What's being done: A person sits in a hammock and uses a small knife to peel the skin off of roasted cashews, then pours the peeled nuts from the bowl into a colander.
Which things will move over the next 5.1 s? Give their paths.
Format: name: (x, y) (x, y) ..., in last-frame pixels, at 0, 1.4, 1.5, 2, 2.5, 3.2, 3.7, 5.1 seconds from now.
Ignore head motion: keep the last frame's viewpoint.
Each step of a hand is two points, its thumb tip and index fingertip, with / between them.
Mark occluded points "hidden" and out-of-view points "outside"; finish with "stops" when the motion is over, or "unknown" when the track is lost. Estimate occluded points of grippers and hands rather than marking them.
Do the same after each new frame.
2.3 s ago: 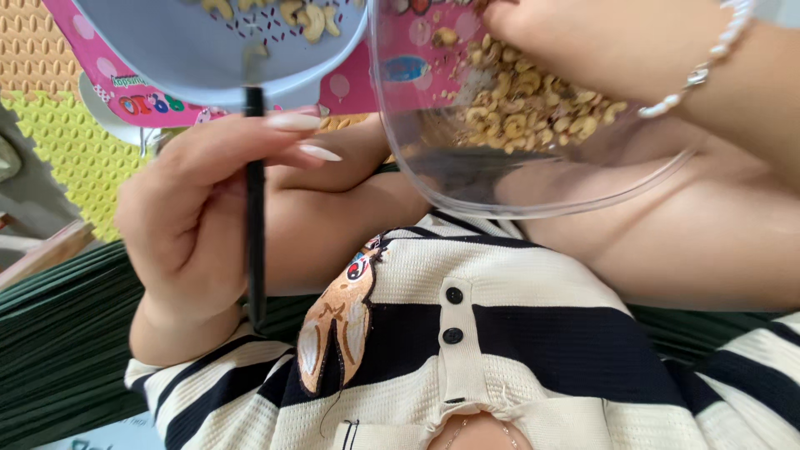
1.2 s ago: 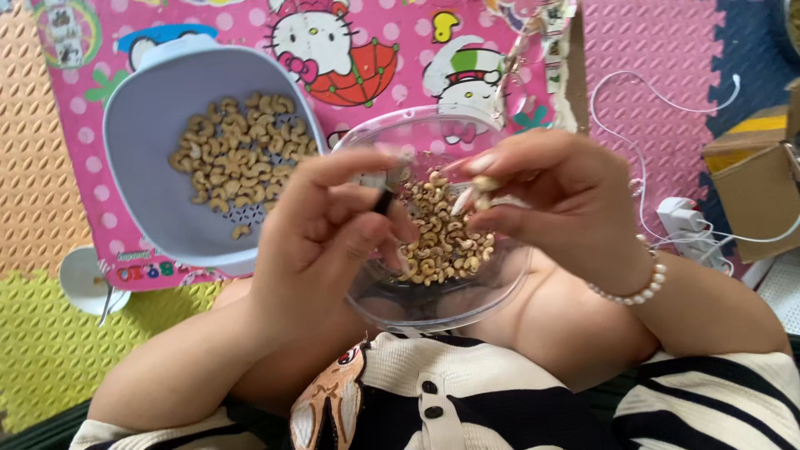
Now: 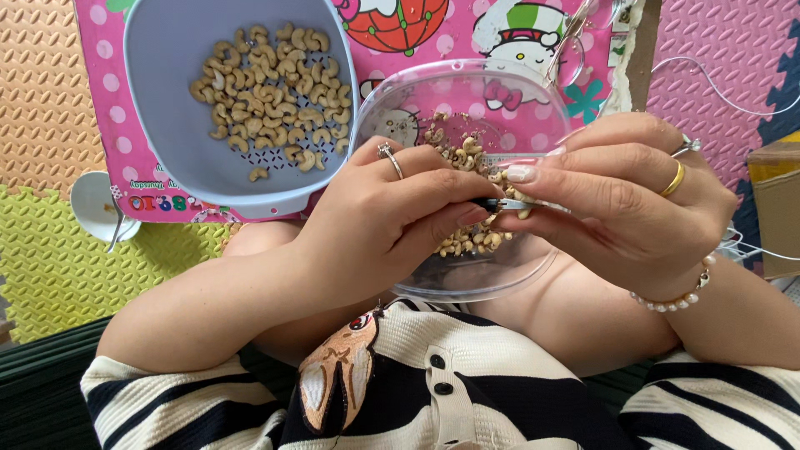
small black-handled knife: (492, 204) (459, 182) (461, 182) (468, 190) (461, 195) (467, 192) (465, 199) (458, 197)
roasted cashew: (516, 200) (501, 183) (502, 183) (500, 192) (503, 195) (502, 197) (498, 206) (495, 196)
left hand: (476, 213)/(498, 193) (451, 187)/(455, 163) (451, 184)/(455, 164) (456, 194)/(456, 190) (466, 215)/(460, 179) (465, 206)/(453, 171) (469, 218)/(460, 194) (466, 210)/(455, 180)
right hand: (503, 221)/(528, 185) (481, 221)/(504, 161) (480, 222)/(505, 161) (485, 226)/(499, 176) (485, 231)/(507, 171) (492, 228)/(505, 175) (489, 228)/(497, 192) (485, 224)/(503, 180)

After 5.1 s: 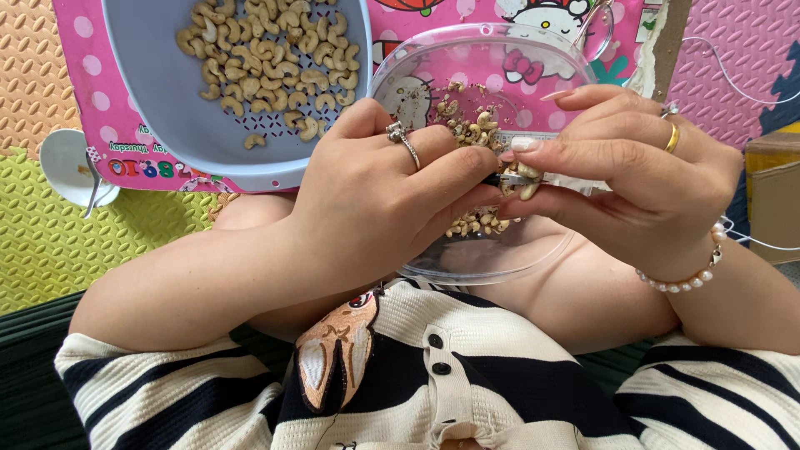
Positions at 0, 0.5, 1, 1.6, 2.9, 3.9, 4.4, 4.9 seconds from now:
small black-handled knife: (492, 180) (501, 171) (509, 170) (502, 181) (499, 159) (499, 181) (502, 172) (494, 166)
roasted cashew: (529, 180) (535, 167) (541, 167) (538, 168) (533, 158) (536, 164) (540, 155) (538, 150)
left hand: (502, 195)/(490, 160) (486, 159)/(486, 146) (495, 167)/(491, 144) (504, 187)/(502, 152) (492, 159)/(491, 134) (501, 184)/(489, 155) (499, 173)/(498, 146) (494, 178)/(496, 143)
right hand: (515, 209)/(540, 162) (500, 203)/(545, 147) (505, 203)/(549, 149) (507, 207)/(548, 155) (492, 189)/(536, 144) (498, 204)/(539, 145) (500, 197)/(540, 141) (507, 190)/(540, 138)

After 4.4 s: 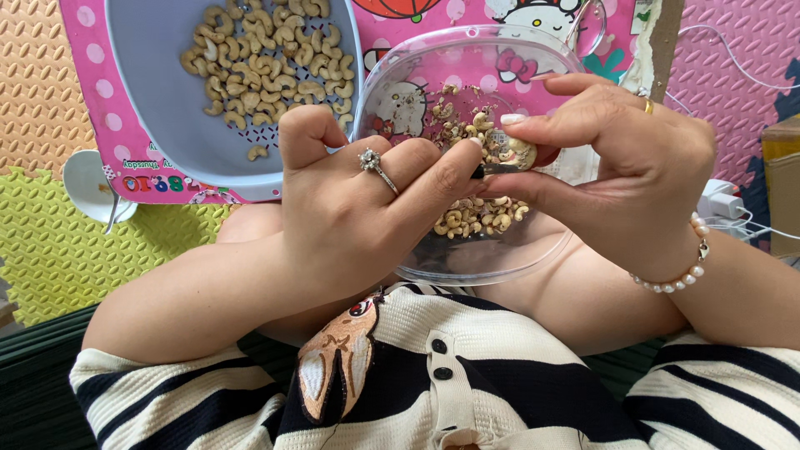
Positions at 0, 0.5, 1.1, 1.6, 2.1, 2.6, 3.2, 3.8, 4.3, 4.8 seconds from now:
small black-handled knife: (480, 171) (472, 167) (481, 177) (477, 172) (475, 169) (471, 154) (456, 152) (458, 162) stops
roasted cashew: (521, 154) (519, 149) (517, 164) (517, 156) (516, 155) (513, 143) (521, 128) (526, 146) (542, 140) (540, 159)
left hand: (476, 173)/(475, 147) (472, 178)/(473, 144) (458, 182)/(486, 153) (461, 188)/(483, 156) (456, 185)/(479, 147) (440, 164)/(477, 131) (455, 169)/(461, 124) (452, 174)/(471, 134) (458, 173)/(471, 137) (461, 180)/(475, 147)
right hand: (485, 197)/(521, 140) (492, 189)/(520, 137) (486, 188)/(521, 153) (485, 190)/(522, 146) (483, 180)/(517, 145) (479, 162)/(515, 129) (497, 159)/(523, 115) (542, 160)/(527, 131) (557, 164)/(560, 131) (516, 201)/(554, 145)

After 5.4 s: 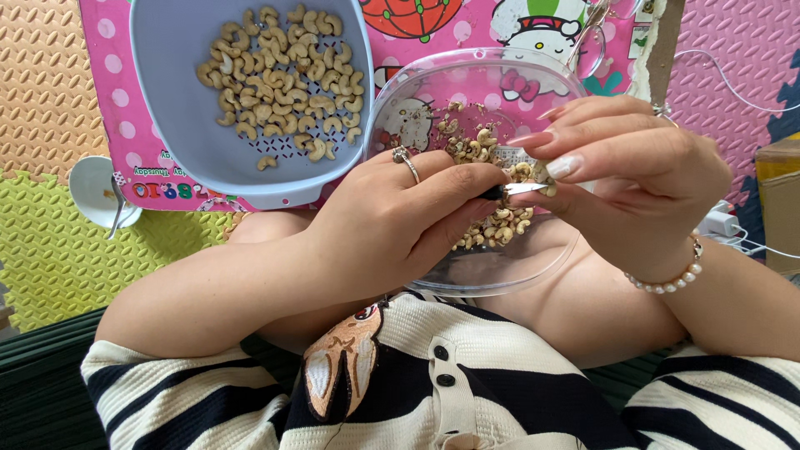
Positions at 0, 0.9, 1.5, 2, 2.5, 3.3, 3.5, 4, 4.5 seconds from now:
small black-handled knife: (495, 191) (493, 185) (483, 190) (481, 178) (484, 194) (474, 176) (475, 180) (488, 188) (493, 202)
roasted cashew: (544, 179) (540, 177) (556, 168) (534, 171) (523, 184) (541, 163) (538, 156) (546, 185) (544, 190)
left hand: (486, 208)/(502, 181) (488, 204)/(495, 169) (471, 203)/(494, 173) (468, 187)/(483, 167) (473, 200)/(484, 181) (463, 187)/(479, 166) (466, 188)/(482, 168) (484, 192)/(491, 169) (487, 198)/(499, 182)
right hand: (520, 201)/(578, 175) (504, 198)/(569, 165) (535, 217)/(571, 145) (525, 206)/(538, 161) (521, 209)/(525, 165) (544, 191)/(570, 145) (546, 178)/(554, 132) (516, 224)/(529, 163) (510, 223)/(531, 171)

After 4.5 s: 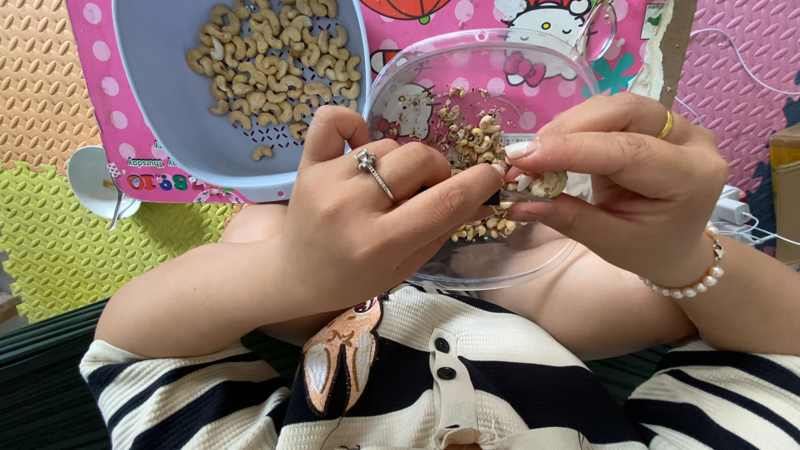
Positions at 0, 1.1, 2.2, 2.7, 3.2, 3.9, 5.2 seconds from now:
small black-handled knife: (494, 198) (482, 192) (485, 192) (483, 190) (483, 190) (481, 178) (491, 165)
roasted cashew: (549, 184) (544, 183) (536, 184) (531, 181) (531, 180) (527, 179) (547, 153)
left hand: (487, 194)/(500, 177) (475, 203)/(492, 171) (479, 208)/(493, 173) (485, 206)/(493, 168) (474, 202)/(492, 173) (471, 187)/(482, 163) (483, 182)/(493, 151)
right hand: (512, 218)/(535, 163) (505, 215)/(531, 163) (506, 209)/(524, 167) (506, 203)/(522, 160) (502, 205)/(521, 162) (493, 187)/(514, 158) (509, 176)/(540, 136)

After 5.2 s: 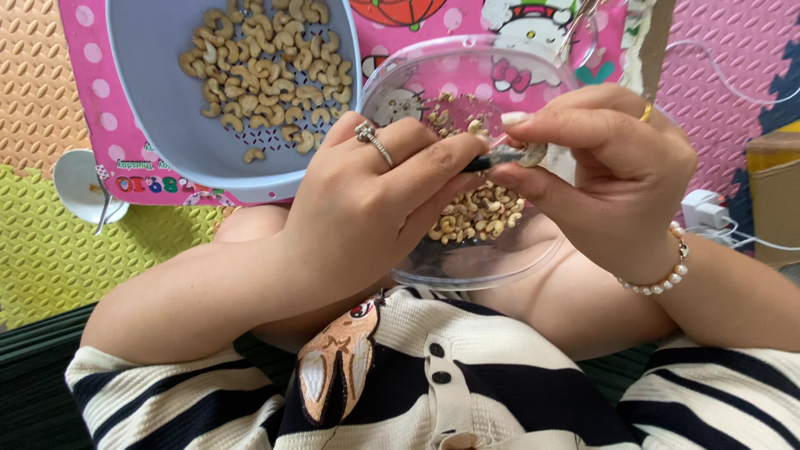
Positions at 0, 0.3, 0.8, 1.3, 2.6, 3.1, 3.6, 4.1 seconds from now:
small black-handled knife: (479, 162) (493, 173) (510, 183) (490, 176) (470, 155) (475, 173) (472, 166) (465, 160)
roasted cashew: (532, 153) (534, 160) (550, 170) (531, 171) (509, 152) (513, 159) (515, 152) (512, 145)
left hand: (472, 179)/(481, 149) (488, 189)/(493, 160) (504, 194)/(510, 167) (483, 194)/(487, 166) (437, 153)/(456, 136) (471, 171)/(465, 157) (468, 173)/(465, 157) (467, 174)/(461, 150)
right hand: (497, 175)/(526, 137) (508, 184)/(534, 150) (527, 192)/(555, 156) (505, 202)/(536, 154) (487, 191)/(520, 140) (486, 191)/(515, 148) (489, 188)/(522, 142) (494, 187)/(520, 132)

